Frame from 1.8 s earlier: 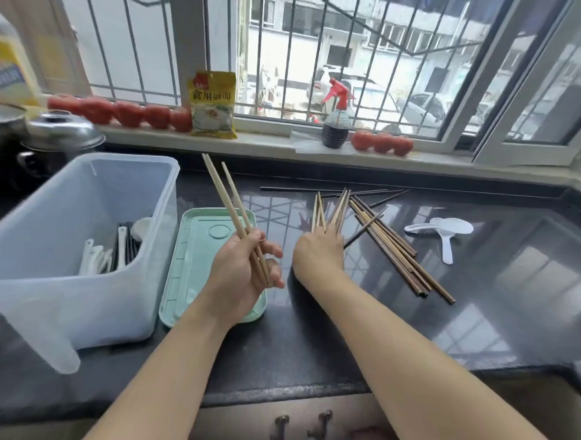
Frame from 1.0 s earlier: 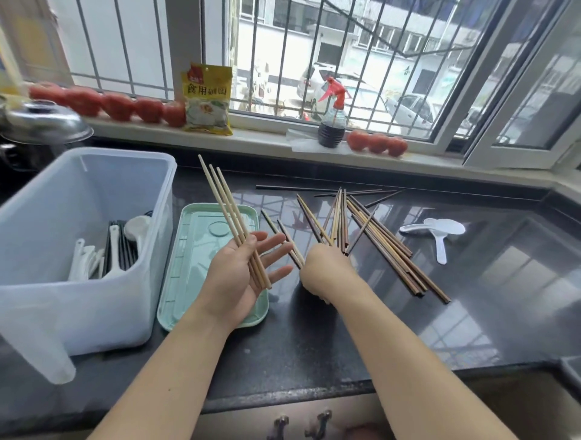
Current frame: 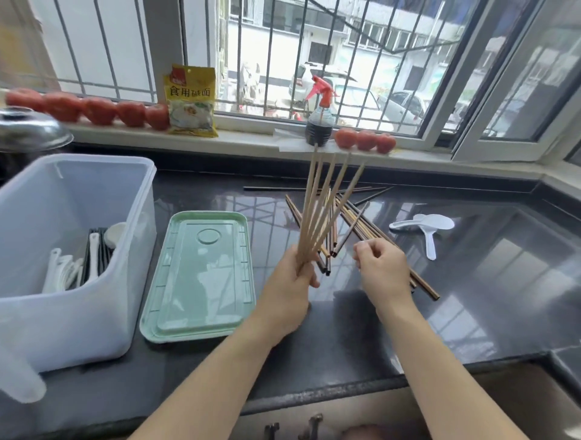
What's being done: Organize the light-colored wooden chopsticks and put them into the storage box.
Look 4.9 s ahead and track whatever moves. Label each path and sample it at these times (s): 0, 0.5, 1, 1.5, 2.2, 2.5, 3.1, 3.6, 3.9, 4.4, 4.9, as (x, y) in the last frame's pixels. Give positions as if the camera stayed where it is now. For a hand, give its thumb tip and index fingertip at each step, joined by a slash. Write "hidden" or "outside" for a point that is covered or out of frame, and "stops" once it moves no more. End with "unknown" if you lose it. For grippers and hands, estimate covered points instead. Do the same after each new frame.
light wooden chopsticks: (316, 216) (264, 223) (286, 229) outside outside outside outside outside outside outside outside
left hand: (307, 260)/(321, 255) (279, 250)/(288, 246) (297, 252)/(306, 256) outside outside/(16, 184) outside outside outside outside outside outside
right hand: (362, 243)/(353, 254) (322, 228)/(329, 228) (321, 282)/(325, 304) (119, 196)/(136, 211) outside/(4, 162) (107, 237)/(95, 247) (44, 139)/(53, 170) (100, 173)/(98, 195) (114, 250)/(100, 274) outside (104, 223)/(95, 250)

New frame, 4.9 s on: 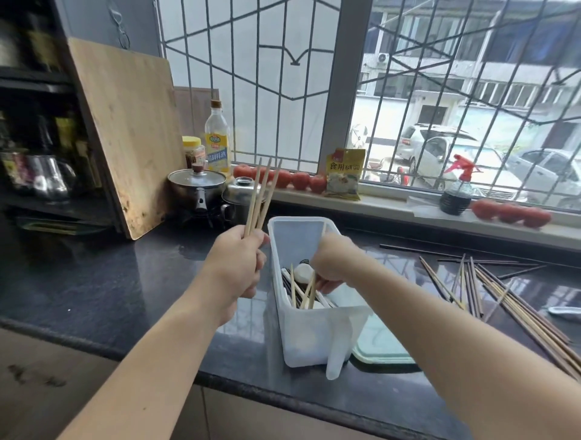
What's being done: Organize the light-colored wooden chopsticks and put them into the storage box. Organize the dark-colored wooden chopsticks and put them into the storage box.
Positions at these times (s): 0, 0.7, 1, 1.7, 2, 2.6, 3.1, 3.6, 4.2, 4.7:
light wooden chopsticks: (254, 218) (266, 225) (275, 222) (262, 230) (283, 222) (248, 231) (263, 240) (309, 285) stops
left hand: (256, 235)/(268, 242) (263, 242)/(277, 247) (274, 237)/(287, 247) (254, 242)/(271, 247) (281, 235)/(293, 246) (241, 247)/(259, 245) (256, 246)/(276, 244) (266, 248)/(283, 251) (260, 252)/(277, 254) (455, 349)/(478, 358)
right hand: (321, 262)/(319, 279) (309, 241)/(306, 251) (284, 216)/(275, 233) (315, 250)/(314, 265) (296, 203)/(293, 214) (331, 254)/(329, 262) (306, 217)/(303, 231) (331, 225)/(334, 238) (325, 241)/(325, 249) (497, 333)/(483, 336)

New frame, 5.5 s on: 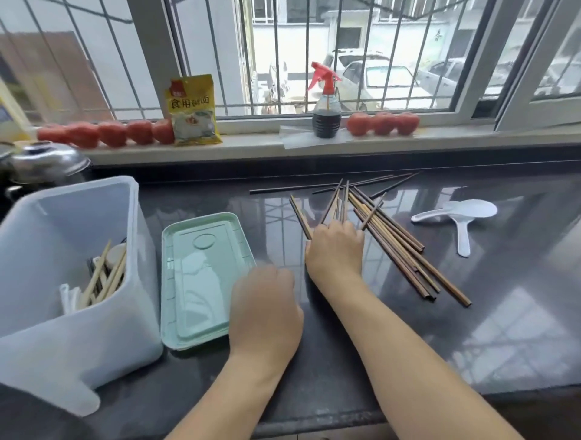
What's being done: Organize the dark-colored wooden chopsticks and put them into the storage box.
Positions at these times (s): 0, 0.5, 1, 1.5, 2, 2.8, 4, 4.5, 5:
dark wooden chopsticks: (392, 241) (267, 205) (296, 213) (304, 239) (307, 248) (272, 231) (268, 233) (279, 231) (268, 220)
left hand: (280, 299)/(286, 298) (274, 228)/(288, 224) (317, 239)/(323, 253) (321, 255)/(330, 265) (323, 255)/(337, 262) (280, 234)/(292, 232) (273, 235)/(284, 235) (283, 237)/(295, 239) (275, 230)/(286, 230)
right hand: (313, 239)/(318, 239) (305, 247)/(299, 260) (458, 270)/(457, 266) (415, 290)/(432, 296) (422, 310)/(434, 316) (317, 276)/(316, 294) (335, 256)/(343, 244) (346, 236)/(352, 231) (323, 231)/(318, 242)

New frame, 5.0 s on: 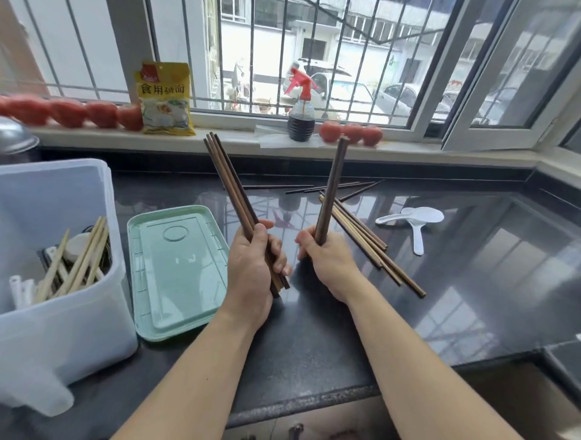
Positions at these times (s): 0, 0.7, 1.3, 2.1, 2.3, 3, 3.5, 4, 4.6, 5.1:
dark wooden chopsticks: (248, 216) (266, 219) (251, 230) (273, 222) (274, 230) (262, 220) (267, 224) (265, 240) (270, 235) (277, 238)
left hand: (260, 224)/(271, 224) (279, 232)/(290, 228) (277, 233)/(284, 233) (293, 235)/(287, 244) (292, 237)/(293, 242) (289, 231)/(287, 230) (287, 238)/(287, 241) (284, 238)/(283, 240) (290, 242)/(288, 234) (297, 246)/(299, 240)
right hand: (302, 228)/(297, 238) (290, 233)/(297, 232) (279, 247)/(274, 246) (368, 261)/(371, 265) (369, 276)/(369, 279) (414, 279)/(417, 276) (377, 272)/(372, 270) (334, 262)/(325, 260) (383, 241)/(382, 242) (414, 270)/(418, 279)

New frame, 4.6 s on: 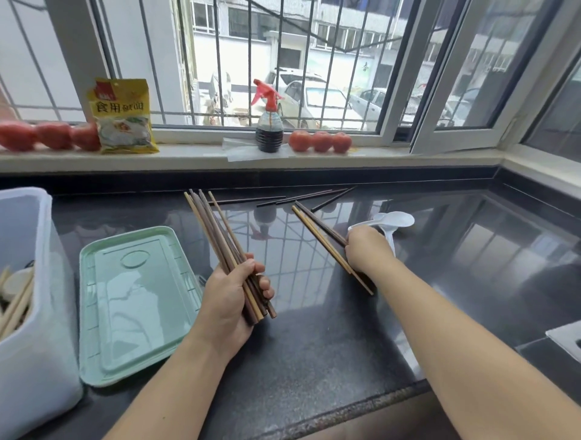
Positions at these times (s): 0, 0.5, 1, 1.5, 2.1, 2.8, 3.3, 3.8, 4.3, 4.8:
dark wooden chopsticks: (232, 255) (240, 258) (246, 257) (264, 236) (239, 234) (262, 253) (210, 242) (225, 237) (218, 211) (218, 213)
left hand: (255, 261)/(252, 253) (262, 264)/(263, 258) (268, 264)/(269, 254) (273, 266)/(262, 276) (261, 260)/(256, 267) (286, 269)/(290, 271) (247, 250)/(251, 255) (260, 245)/(258, 245) (244, 225)/(247, 226) (245, 224)/(247, 226)
right hand: (355, 249)/(355, 251) (386, 278)/(391, 287) (277, 297)/(273, 310) (317, 286)/(308, 294) (333, 256)/(327, 251) (300, 225)/(291, 230) (291, 241)/(287, 227) (286, 237)/(275, 240) (337, 213)/(327, 208) (342, 118)/(335, 111)

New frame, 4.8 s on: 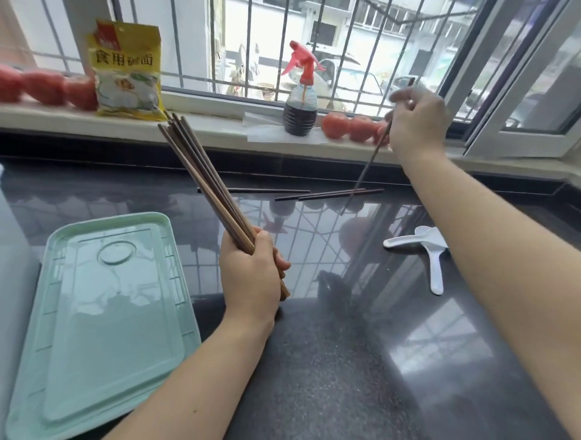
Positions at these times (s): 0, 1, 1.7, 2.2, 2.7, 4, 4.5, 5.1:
dark wooden chopsticks: (226, 210) (207, 203) (192, 206) (205, 204) (269, 201) (328, 221) (342, 239) (329, 264)
left hand: (260, 229)/(262, 232) (245, 225)/(249, 227) (235, 225)/(239, 227) (248, 230)/(251, 231) (294, 244)/(296, 234) (338, 273)/(334, 241) (359, 255)/(360, 233) (339, 288)/(350, 291)
right hand: (403, 100)/(394, 90) (363, 211)/(350, 207) (220, 183)/(230, 189) (319, 253)/(318, 251) (340, 210)/(334, 202) (300, 227)/(295, 207) (322, 167)/(344, 168) (298, 198)/(310, 197)

